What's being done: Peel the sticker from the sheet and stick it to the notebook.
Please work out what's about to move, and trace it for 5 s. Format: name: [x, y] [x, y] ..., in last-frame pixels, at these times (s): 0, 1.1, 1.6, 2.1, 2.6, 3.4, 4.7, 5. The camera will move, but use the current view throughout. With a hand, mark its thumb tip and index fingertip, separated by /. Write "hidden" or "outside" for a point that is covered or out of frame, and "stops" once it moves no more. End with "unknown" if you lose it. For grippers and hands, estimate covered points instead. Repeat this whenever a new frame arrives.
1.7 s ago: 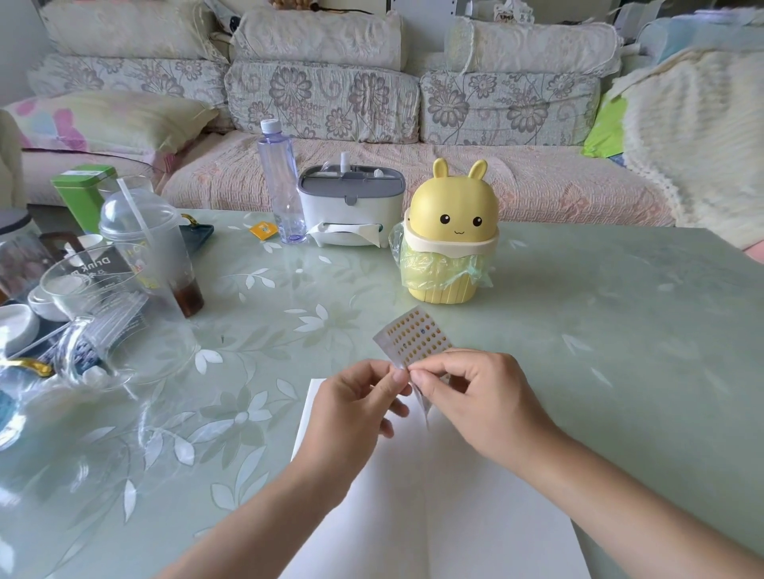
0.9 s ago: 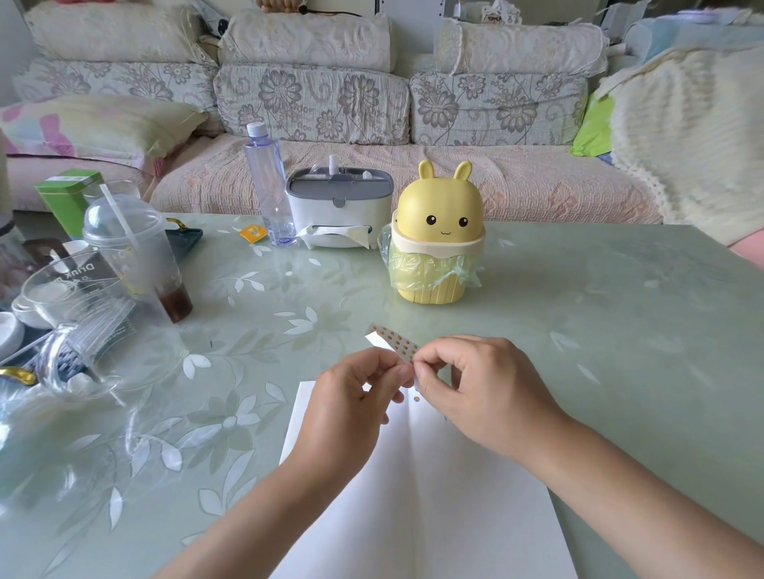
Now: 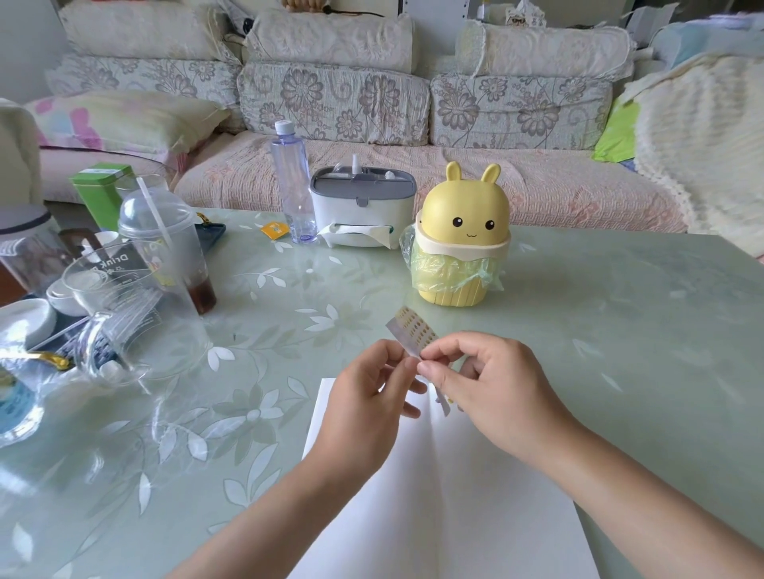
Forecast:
white sheet of emoji stickers: [418, 344] [410, 368] [410, 359] [410, 359] [410, 359] [430, 378] [429, 348] [429, 349]
tiny round emoji sticker: [421, 361] [470, 376] [480, 399] [482, 407] [478, 404] hidden hidden hidden
left hand: [409, 359]/[419, 373] [420, 402]/[407, 436] [464, 433]/[458, 384] [463, 433]/[455, 383] [465, 429]/[458, 382] [429, 435]/[437, 389] [419, 384]/[434, 396] [422, 380]/[432, 391]
right hand: [422, 363]/[424, 365] [473, 375]/[474, 385] [493, 407]/[494, 414] [486, 417]/[484, 421] [496, 436]/[483, 410] [432, 440]/[429, 416] [434, 386]/[430, 387] [435, 382]/[429, 387]

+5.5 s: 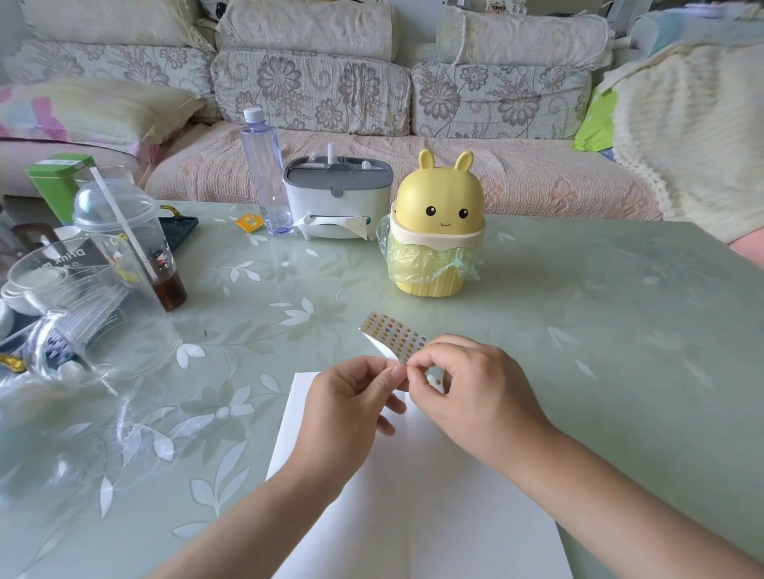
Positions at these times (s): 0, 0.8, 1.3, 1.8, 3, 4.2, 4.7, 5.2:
white sheet of emoji stickers: [399, 344] [393, 336] [391, 338] [386, 339] [379, 358] [393, 353] stops
tiny round emoji sticker: hidden hidden [399, 366] [396, 358] [376, 415] [462, 396] stops
left hand: [396, 371]/[407, 379] [391, 369]/[400, 376] [393, 363]/[402, 374] [383, 364]/[389, 377] [370, 397]/[387, 378] [445, 412]/[445, 386] [447, 411]/[445, 385] [446, 414]/[450, 374]
right hand: [412, 367]/[418, 379] [410, 364]/[411, 377] [401, 363]/[409, 374] [399, 358]/[400, 370] [381, 418]/[380, 422] [464, 404]/[468, 405] [473, 426]/[465, 405] [490, 424]/[481, 409]

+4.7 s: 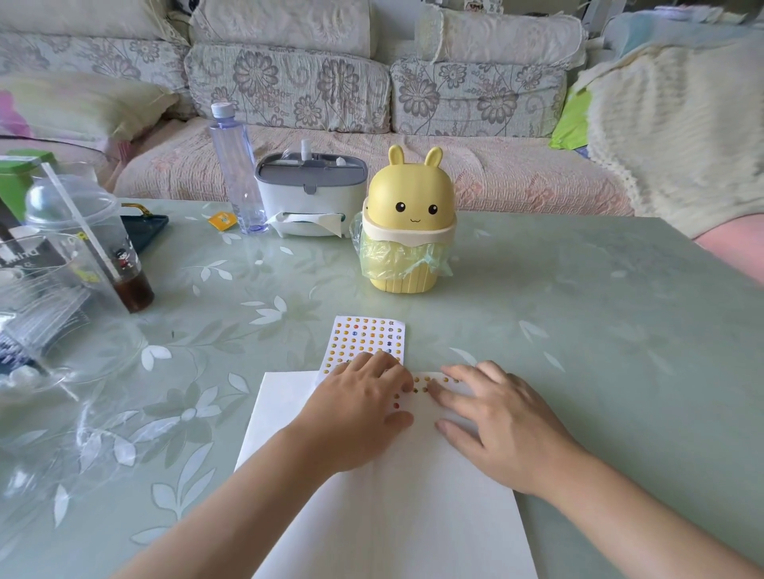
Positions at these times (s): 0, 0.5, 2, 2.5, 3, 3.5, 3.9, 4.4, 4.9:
white sheet of emoji stickers: [363, 350] [363, 350] [392, 350] [395, 349] [409, 349] [413, 343] [412, 350] [398, 360] [396, 345]
tiny red-orange emoji sticker: hidden hidden [389, 369] [397, 366] [406, 363] [416, 359] [415, 360] [401, 371] [455, 375]
left hand: [416, 406]/[416, 381] [416, 409]/[420, 369] [385, 378]/[390, 387] [387, 362]/[391, 382] [408, 364]/[410, 386] [406, 361]/[415, 379] [403, 365]/[407, 381] [348, 358]/[342, 354] [405, 390]/[404, 348]
right hand: [442, 420]/[437, 399] [458, 418]/[451, 403] [405, 371]/[399, 374] [399, 362]/[395, 372] [427, 370]/[429, 378] [417, 362]/[421, 370] [419, 358]/[419, 372] [404, 371]/[404, 385] [457, 377]/[461, 383]

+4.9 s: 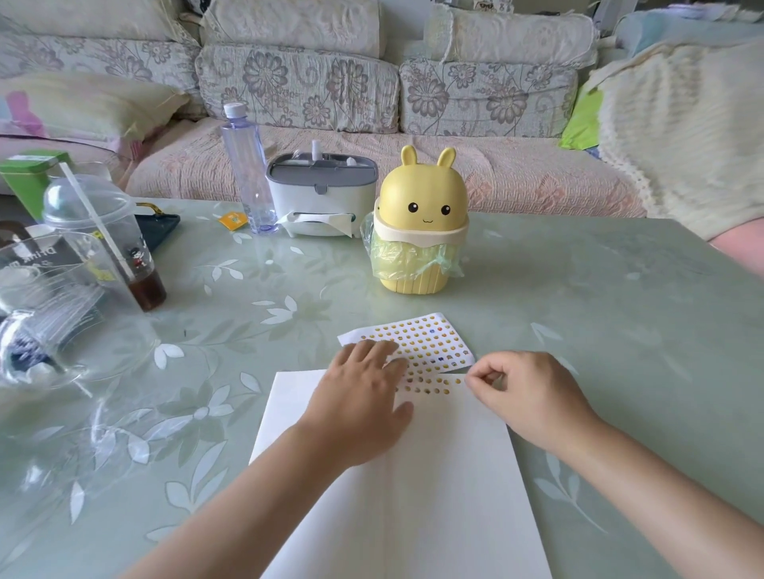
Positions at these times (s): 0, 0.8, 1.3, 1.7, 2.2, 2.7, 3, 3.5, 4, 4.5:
white sheet of emoji stickers: [408, 346] [408, 346] [408, 346] [408, 346] [406, 352] [408, 351] [400, 353] [401, 346] [400, 344] [398, 334]
tiny red-orange emoji sticker: [468, 377] [454, 393] stops
left hand: [418, 392]/[416, 350] [425, 403]/[432, 371] [428, 408]/[428, 383] [431, 405]/[433, 374] [396, 377]/[413, 367] [379, 357]/[383, 399] [377, 366]/[388, 372] [381, 360]/[389, 369] [383, 360]/[394, 371] [395, 352]/[399, 366]
right hand: [469, 379]/[473, 386] [453, 401]/[451, 401] [472, 417]/[457, 395] [478, 407]/[475, 387] [444, 390]/[438, 364] [442, 367]/[441, 370] [437, 367]/[429, 374] [402, 369]/[402, 364] [393, 357]/[400, 369] [405, 348]/[409, 364]

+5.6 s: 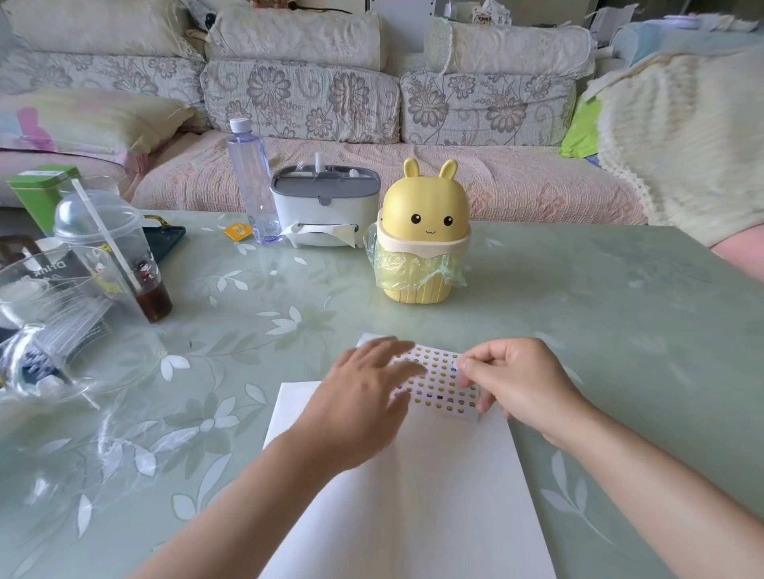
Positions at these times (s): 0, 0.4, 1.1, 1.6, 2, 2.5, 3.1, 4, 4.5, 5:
white sheet of emoji stickers: [427, 376] [389, 358] [389, 358] [389, 358] [388, 357] [397, 362] [375, 353] [364, 341] [367, 325] [343, 348]
tiny round emoji sticker: [460, 362] [474, 390] [471, 402] [471, 402] hidden hidden hidden hidden hidden hidden
left hand: [408, 389]/[425, 366] [432, 406]/[419, 363] [430, 400]/[419, 365] [430, 401]/[422, 366] [389, 371]/[397, 380] [380, 376]/[381, 358] [405, 380]/[414, 395] [418, 373]/[422, 387] [426, 371]/[423, 380] [390, 380]/[391, 386]
right hand: [463, 362]/[460, 371] [482, 398]/[485, 404] [479, 417]/[476, 417] [492, 419]/[477, 412] [451, 397]/[440, 367] [443, 379]/[443, 380] [435, 378]/[429, 384] [419, 371]/[418, 379] [429, 365]/[430, 381] [395, 360]/[396, 370]

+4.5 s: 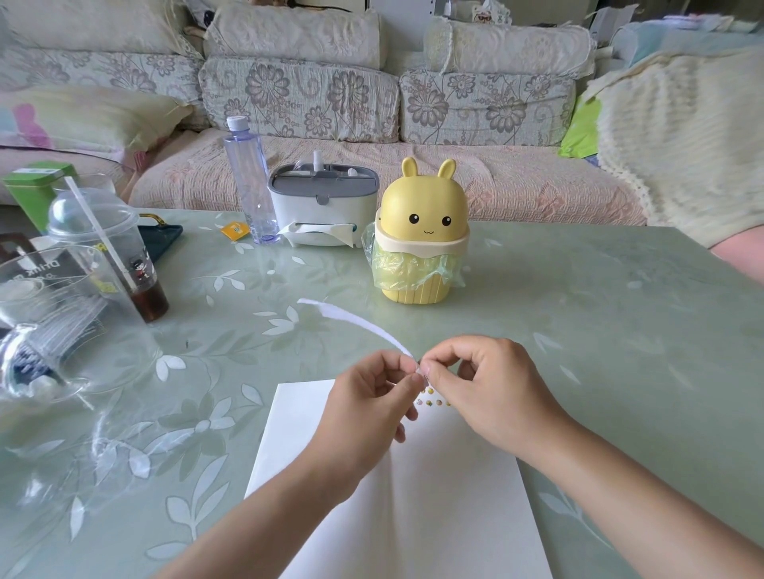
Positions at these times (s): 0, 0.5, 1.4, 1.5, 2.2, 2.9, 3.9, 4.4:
white sheet of emoji stickers: [364, 326] [339, 349] [331, 351] [333, 348] [325, 352] [320, 367] [350, 386] [350, 386]
tiny round emoji sticker: hidden hidden hidden hidden [341, 379] [314, 409] [482, 404] [478, 399]
left hand: [423, 373]/[420, 381] [386, 382]/[387, 388] [345, 393]/[345, 393] [346, 392]/[344, 393] [347, 389]/[342, 393] [318, 420]/[334, 410] [423, 424]/[424, 396] [430, 426]/[425, 401]
right hand: [426, 366]/[427, 383] [392, 362]/[393, 371] [350, 360]/[347, 373] [346, 367]/[346, 370] [345, 376]/[350, 383] [360, 428]/[343, 430] [494, 415]/[495, 418] [496, 403]/[507, 415]

